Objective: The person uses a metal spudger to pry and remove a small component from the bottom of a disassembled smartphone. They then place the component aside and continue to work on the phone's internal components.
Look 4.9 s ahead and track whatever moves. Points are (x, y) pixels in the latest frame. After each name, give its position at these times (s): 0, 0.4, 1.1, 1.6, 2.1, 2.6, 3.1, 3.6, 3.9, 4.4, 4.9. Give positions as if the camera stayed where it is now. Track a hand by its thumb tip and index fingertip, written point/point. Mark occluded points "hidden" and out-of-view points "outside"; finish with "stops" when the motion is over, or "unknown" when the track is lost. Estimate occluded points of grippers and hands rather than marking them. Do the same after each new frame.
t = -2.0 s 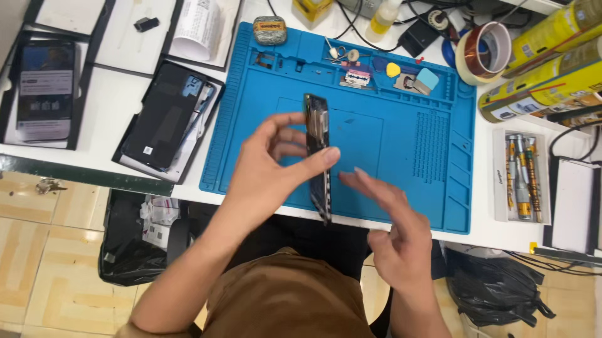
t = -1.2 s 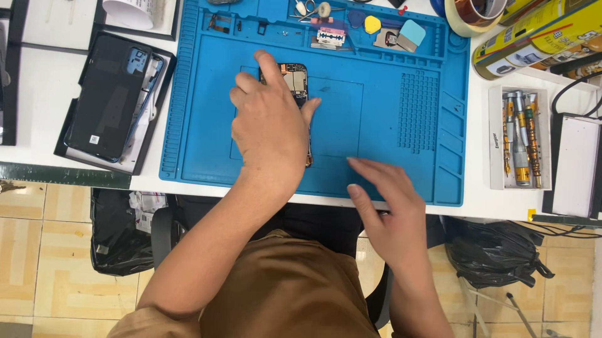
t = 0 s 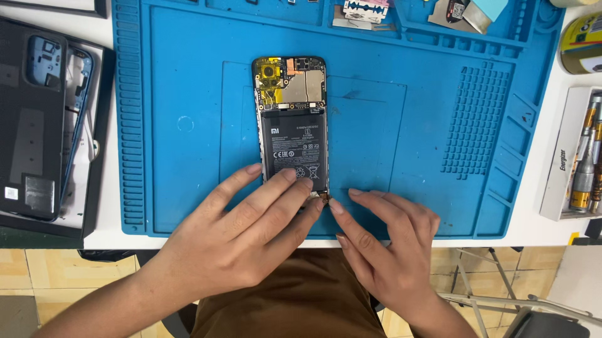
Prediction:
opened smartphone with exposed battery: (293, 131) (293, 130) (295, 127) (296, 126) (289, 129) (288, 131) (291, 128) (305, 133) (302, 142) (296, 145) (310, 155)
left hand: (304, 225)/(316, 205) (304, 226)/(320, 199) (309, 225)/(325, 197) (303, 208)/(309, 195) (298, 213)/(303, 202) (293, 208)/(301, 201) (300, 217)/(314, 203) (314, 226)/(333, 215) (324, 272)/(330, 214) (304, 227)/(326, 207) (300, 229)/(343, 222)
right hand: (343, 230)/(335, 205) (347, 229)/(341, 204) (348, 229)/(342, 205) (324, 252)/(326, 242) (294, 243)/(317, 239) (287, 242)/(312, 243) (336, 284)/(342, 275) (389, 286)/(392, 278) outside outside outside

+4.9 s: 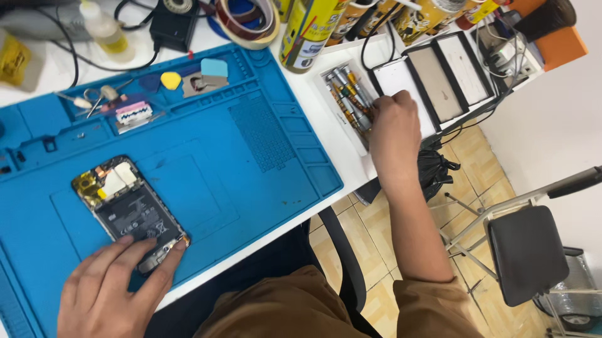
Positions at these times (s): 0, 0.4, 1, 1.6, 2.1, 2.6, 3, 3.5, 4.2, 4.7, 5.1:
opened smartphone with exposed battery: (130, 214) (124, 218) (107, 209) (112, 207) (108, 207) (107, 206) (109, 206) (109, 207) (108, 206) (103, 204) (103, 204)
metal tweezers with orange-taped end: hidden hidden (269, 204) (207, 236) (215, 239) (211, 238) (213, 239) (219, 238) (222, 242) stops
left hand: (166, 269)/(184, 243) (148, 272)/(174, 252) (148, 254)/(153, 242) (147, 255)/(150, 240) (138, 256)/(148, 238) (134, 254)/(148, 239) (142, 259)/(153, 240) (149, 255)/(150, 241) (143, 253)/(147, 240) (129, 258)/(145, 239) (127, 262)/(145, 239)
right hand: (387, 114)/(379, 113) (365, 115)/(376, 116) (237, 231)/(252, 210) (183, 246)/(180, 230) (187, 245)/(189, 234) (184, 245)/(182, 234) (185, 245)/(184, 231) (186, 237)/(192, 238) (192, 246)/(191, 235) stops

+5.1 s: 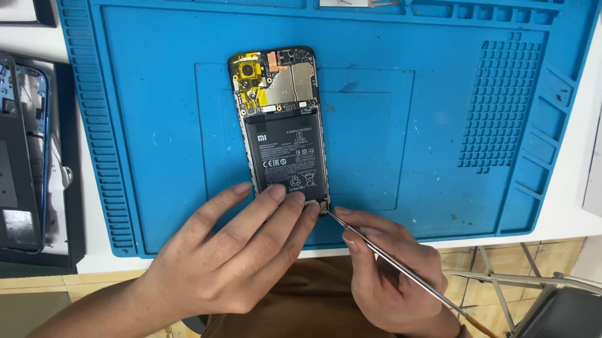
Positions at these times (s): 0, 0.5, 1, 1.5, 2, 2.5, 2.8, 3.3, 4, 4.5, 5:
metal tweezers with orange-taped end: (414, 276) (408, 269) (407, 264) (406, 264) (403, 264) (387, 261) (377, 248) (370, 243) (367, 246) (374, 250) (379, 254)
left hand: (295, 245)/(315, 212) (294, 242)/(313, 212) (295, 245)/(314, 209) (293, 243)/(315, 209) (294, 255)/(313, 213) (292, 245)/(308, 208) (288, 234)/(306, 213) (285, 236)/(308, 218) (287, 232)/(305, 208) (284, 225)/(304, 207) (285, 227)/(302, 202)
right hand: (351, 238)/(360, 231) (350, 234)/(357, 230) (351, 227)/(346, 231) (350, 226)/(347, 237) (347, 232)/(340, 226) (342, 227)/(333, 227) (344, 228)/(347, 220) (345, 226)/(346, 219) (340, 223)/(336, 223) (339, 219)/(330, 227) (338, 225)/(332, 229)

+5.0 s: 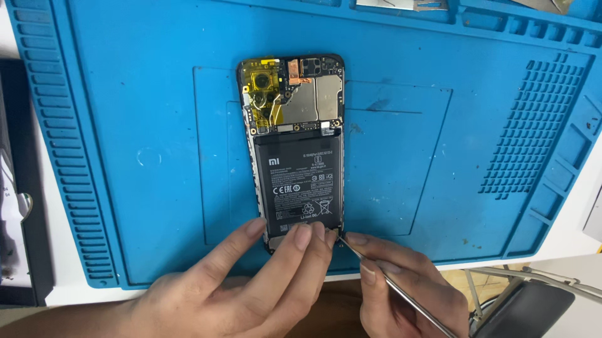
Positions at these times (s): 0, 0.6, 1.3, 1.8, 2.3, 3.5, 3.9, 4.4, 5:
metal tweezers with orange-taped end: (414, 302) (420, 309) (427, 310) (425, 310) (424, 322) (419, 317) (418, 316) (420, 315) (424, 319)
left hand: (308, 269)/(329, 240) (304, 297)/(332, 244) (309, 288)/(330, 251) (310, 295)/(329, 259) (306, 286)/(315, 262) (315, 300)/(329, 255) (316, 304)/(333, 253) stops
right hand: (366, 264)/(356, 264) (366, 265)/(356, 265) (370, 268)/(360, 262) (363, 257)/(356, 260) (365, 271)/(366, 268) (364, 270)/(359, 274) (367, 270)/(378, 267) (365, 264)/(358, 267) (369, 267)/(361, 265)

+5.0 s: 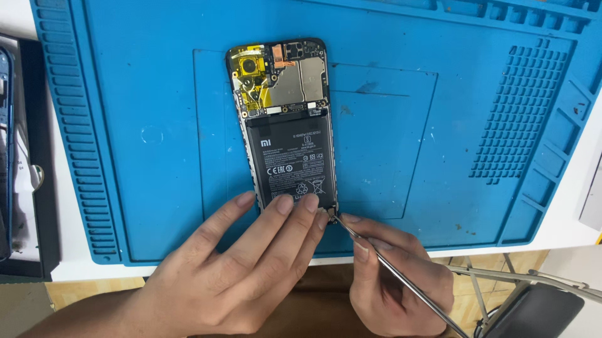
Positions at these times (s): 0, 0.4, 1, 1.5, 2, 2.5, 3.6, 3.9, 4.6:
metal tweezers with orange-taped end: (413, 286) (422, 291) (430, 288) (431, 287) (426, 290) (424, 292) (422, 299) (432, 294) (435, 293)
left hand: (305, 269)/(325, 227) (305, 277)/(329, 228) (306, 270)/(330, 228) (306, 253)/(328, 228) (300, 261)/(327, 226) (302, 260)/(328, 223) (311, 262)/(334, 224) (311, 262)/(337, 226) (308, 257)/(334, 227)
right hand: (361, 239)/(354, 240) (363, 241)/(355, 238) (366, 238)/(358, 239) (368, 237)/(358, 239) (364, 239)/(355, 239) (362, 240)/(355, 242) (363, 242)/(356, 244) (371, 239)/(364, 239) (367, 232)/(370, 236)

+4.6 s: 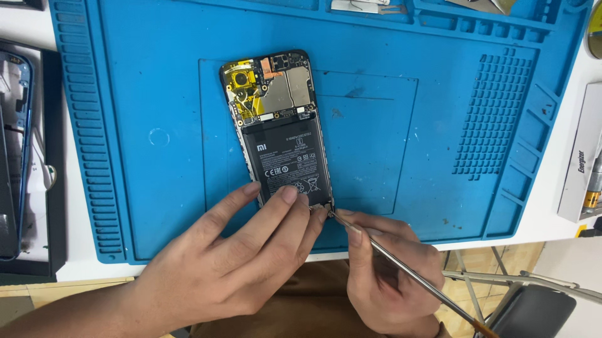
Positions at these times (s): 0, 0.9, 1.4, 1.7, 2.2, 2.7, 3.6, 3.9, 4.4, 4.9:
opened smartphone with exposed battery: (277, 136) (267, 139) (256, 131) (245, 158) (215, 142) (223, 120) (279, 111) (283, 111) stops
metal tweezers with orange-taped end: (415, 275) (447, 289) (486, 296) (372, 335) (317, 294) (328, 294) (391, 268) (347, 273) (337, 271) (339, 271)
left hand: (300, 247)/(323, 219) (268, 249)/(291, 225) (307, 253)/(250, 224) (278, 227)/(220, 201) (239, 239)/(191, 202) (233, 239)/(210, 209) (287, 210)/(292, 202) (302, 207)/(303, 199) (301, 211)/(311, 200) (303, 211)/(314, 199)
right hand: (353, 224)/(356, 227) (383, 277)/(380, 275) (418, 289)/(374, 283) (359, 268)/(319, 279) (290, 247)/(264, 225) (307, 244)/(294, 218) (354, 259)/(350, 228) (332, 268)/(335, 241) (319, 243)/(323, 227) (319, 240)/(324, 224)

